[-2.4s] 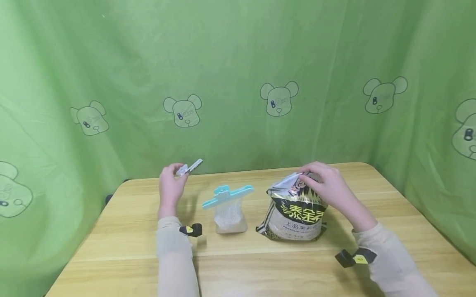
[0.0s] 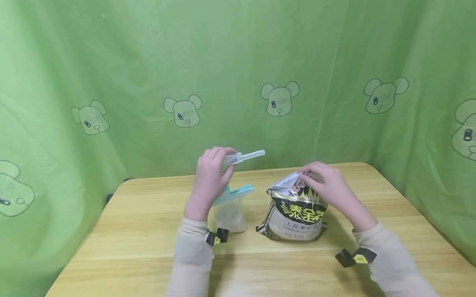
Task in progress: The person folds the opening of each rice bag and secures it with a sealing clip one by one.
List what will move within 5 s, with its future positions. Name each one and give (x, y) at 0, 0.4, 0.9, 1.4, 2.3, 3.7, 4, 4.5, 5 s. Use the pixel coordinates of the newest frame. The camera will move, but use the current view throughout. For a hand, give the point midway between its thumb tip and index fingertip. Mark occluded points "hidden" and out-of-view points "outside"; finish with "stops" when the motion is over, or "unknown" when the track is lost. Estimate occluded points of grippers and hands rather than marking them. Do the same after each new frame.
white sealing clip: (243, 158) (257, 162) (273, 167) (288, 169) (282, 173) (283, 179) stops
left hand: (247, 159) (257, 162) (273, 167) (283, 172) (282, 178) (281, 185) stops

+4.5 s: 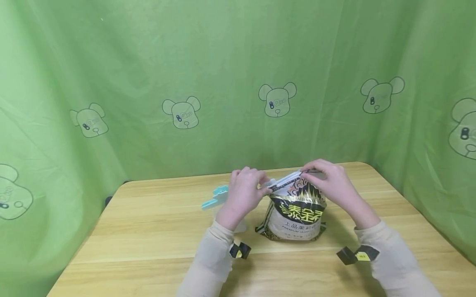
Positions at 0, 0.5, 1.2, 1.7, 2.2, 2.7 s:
white sealing clip: (282, 180) (282, 180) (281, 181) (281, 181) (286, 179) (291, 176)
right hand: (312, 173) (316, 170) (328, 168) stops

